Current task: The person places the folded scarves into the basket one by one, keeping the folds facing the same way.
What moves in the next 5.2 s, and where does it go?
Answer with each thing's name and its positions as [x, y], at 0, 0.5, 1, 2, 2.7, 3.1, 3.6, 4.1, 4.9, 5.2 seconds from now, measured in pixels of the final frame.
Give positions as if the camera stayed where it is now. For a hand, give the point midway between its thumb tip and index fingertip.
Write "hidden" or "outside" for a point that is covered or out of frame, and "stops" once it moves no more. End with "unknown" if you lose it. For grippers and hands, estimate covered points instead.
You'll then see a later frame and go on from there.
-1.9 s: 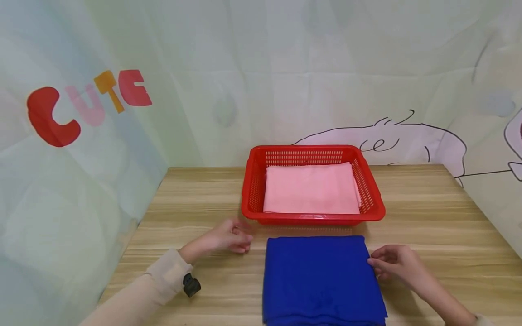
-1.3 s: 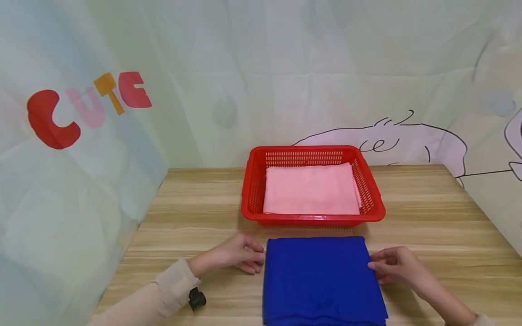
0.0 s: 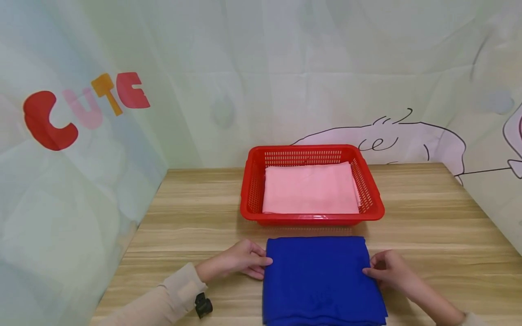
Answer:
right hand: [356, 271] [354, 269] [353, 266] [352, 267] [347, 270] [347, 268] [347, 269] [347, 268] [348, 262] [352, 260]

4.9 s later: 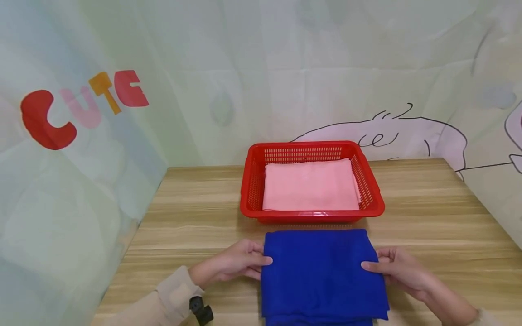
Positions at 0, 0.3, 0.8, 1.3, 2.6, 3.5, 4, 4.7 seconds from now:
folded blue scarf: [321, 275] [323, 274] [325, 269] [328, 259] [328, 231] [327, 214] [327, 205] [327, 192]
left hand: [264, 260] [264, 256] [264, 249] [264, 238] [261, 211] [262, 196] [262, 188] [261, 177]
right hand: [348, 259] [352, 256] [358, 250] [366, 241] [367, 214] [363, 199] [361, 190] [359, 176]

